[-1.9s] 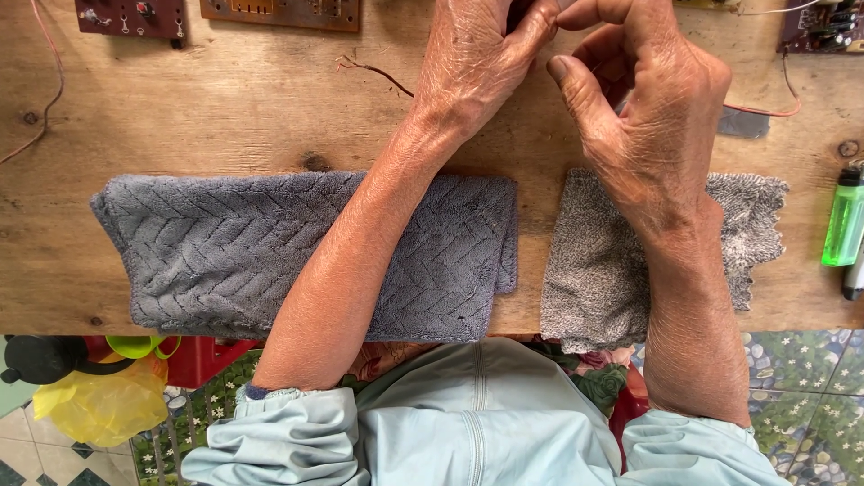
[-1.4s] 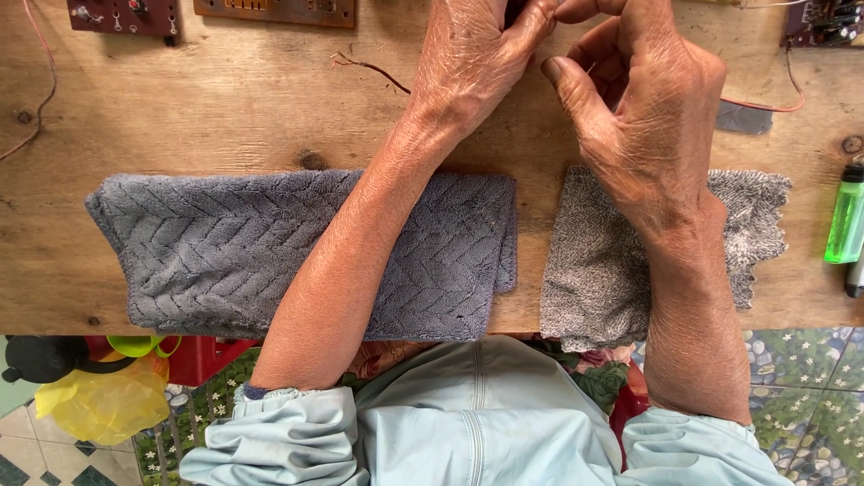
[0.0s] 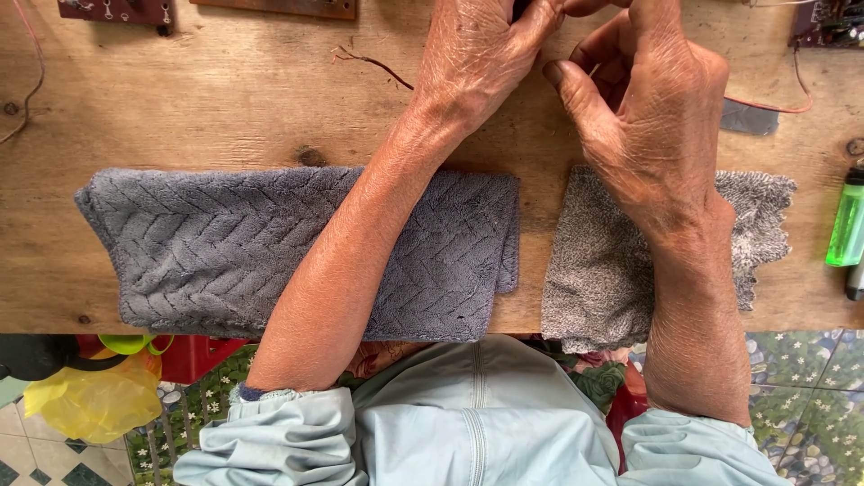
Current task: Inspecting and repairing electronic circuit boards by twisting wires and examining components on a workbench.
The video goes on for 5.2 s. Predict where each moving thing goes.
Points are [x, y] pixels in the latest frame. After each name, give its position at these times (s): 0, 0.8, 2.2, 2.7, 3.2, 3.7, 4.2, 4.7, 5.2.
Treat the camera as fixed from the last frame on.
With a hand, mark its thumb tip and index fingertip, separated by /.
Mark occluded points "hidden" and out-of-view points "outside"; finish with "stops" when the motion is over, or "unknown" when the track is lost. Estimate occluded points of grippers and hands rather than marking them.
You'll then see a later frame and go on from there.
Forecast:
thin black wire: [391, 72] [390, 70] [564, 11] outside outside outside outside outside outside
thin orange wire: [764, 107] [772, 107] [606, 21] outside outside outside outside outside outside
left hand: outside/[523, 20] outside/[540, 9] [539, 15]/[552, 2] outside outside outside outside outside outside
right hand: [560, 71]/[590, 22] [558, 70]/[581, 11] [608, 24]/outside outside outside outside outside outside outside

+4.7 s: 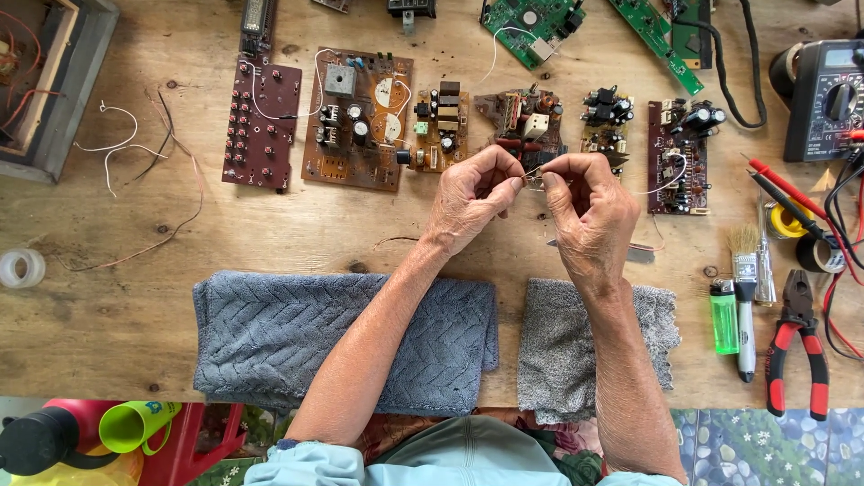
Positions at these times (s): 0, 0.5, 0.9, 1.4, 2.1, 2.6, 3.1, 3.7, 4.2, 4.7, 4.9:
left hand: [521, 182]/[524, 180] [522, 185]/[525, 183] [519, 178]/[520, 176] [514, 172]/[515, 168] [517, 179]/[518, 175] [523, 183]/[524, 181] [521, 179]/[522, 175] [515, 169]/[515, 166] [519, 172]/[518, 169] stops

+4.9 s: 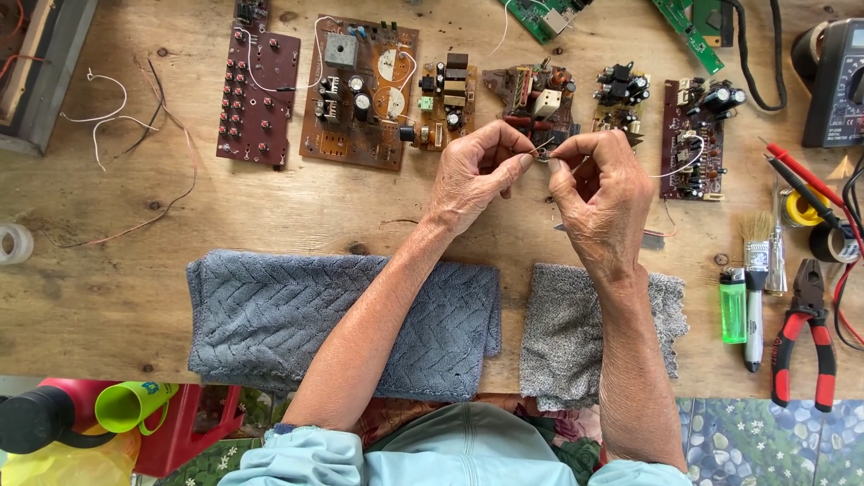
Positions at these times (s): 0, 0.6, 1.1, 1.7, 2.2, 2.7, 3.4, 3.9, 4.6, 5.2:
thin black wire: [535, 153] [531, 148] [532, 154] [537, 160] [537, 161] [536, 156] [499, 151] [317, 262] [398, 221] [546, 149]
thin orange wire: [548, 158] [555, 150] [546, 157] [546, 162] [548, 160] [549, 156] [518, 155] [326, 265] [409, 225] [580, 152]
left hand: [535, 157]/[534, 150] [530, 156]/[530, 154] [530, 160]/[532, 155] [536, 166]/[537, 161] [536, 164]/[537, 161] [532, 158]/[535, 155] [492, 158]/[494, 151] [313, 267]/[312, 260] [394, 218]/[393, 211] [542, 148]/[539, 146]
right hand: [554, 153]/[556, 154] [559, 148]/[562, 142] [549, 149]/[554, 151] [544, 159]/[549, 158] [554, 160]/[554, 158] [554, 155]/[558, 155] [523, 159]/[530, 144] [328, 267]/[331, 261] [410, 224]/[408, 220] [589, 153]/[593, 153]

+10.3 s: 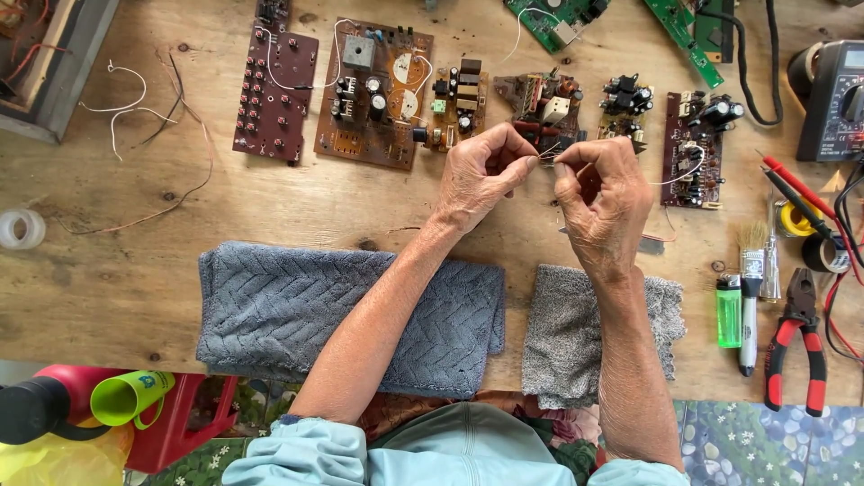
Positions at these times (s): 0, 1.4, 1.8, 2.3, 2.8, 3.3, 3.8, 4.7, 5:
right hand: [561, 155]/[563, 160] [548, 158]/[551, 163] [527, 168]/[552, 149] [537, 163]/[544, 163] [541, 158]/[539, 170] [537, 162]/[544, 164] [545, 157]/[546, 173] [551, 148]/[552, 153] [552, 157]/[551, 170]

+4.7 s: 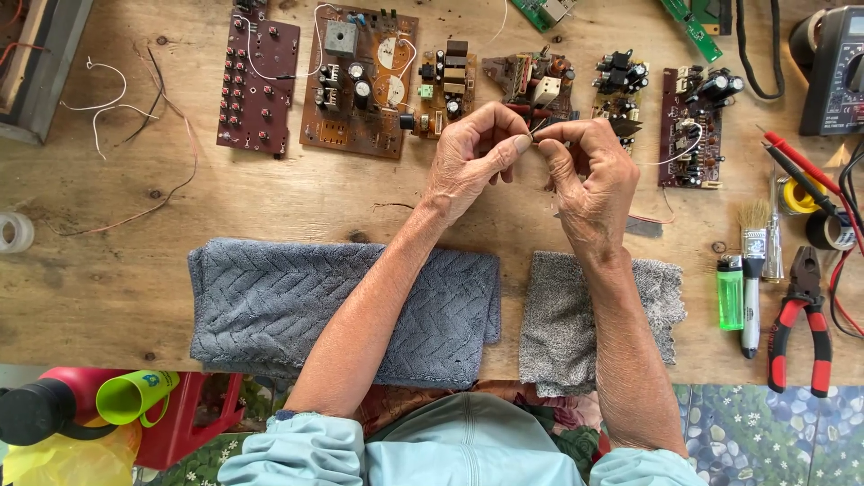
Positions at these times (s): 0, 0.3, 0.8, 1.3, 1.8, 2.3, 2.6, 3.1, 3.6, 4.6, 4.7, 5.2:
thin black wire: [531, 136] [535, 139] [530, 136] [533, 139] [532, 151] [541, 159] [541, 157] [537, 175] [536, 179] [542, 172] [543, 170] [543, 161]
thin orange wire: [537, 140] [541, 140] [534, 145] [539, 143] [538, 150] [548, 155] [552, 152] [546, 174] [543, 175] [549, 169] [550, 168] [557, 157]
left hand: [530, 141]/[528, 135] [536, 145]/[533, 133] [531, 143]/[525, 138] [537, 146]/[534, 136] [537, 159]/[534, 152] [544, 163]/[542, 157] [542, 159]/[538, 154] [542, 179]/[536, 175] [545, 184]/[540, 181] [547, 179]/[538, 177] [544, 179]/[537, 177] [540, 164]/[540, 159]
right hand: [541, 130]/[543, 135] [544, 139]/[544, 153] [530, 142]/[540, 141] [539, 140]/[538, 157] [533, 141]/[540, 136] [540, 147]/[552, 150] [556, 145]/[554, 122] [545, 164]/[539, 155] [538, 168]/[548, 161] [546, 156]/[541, 155] [547, 156]/[545, 152] [561, 141]/[558, 135]

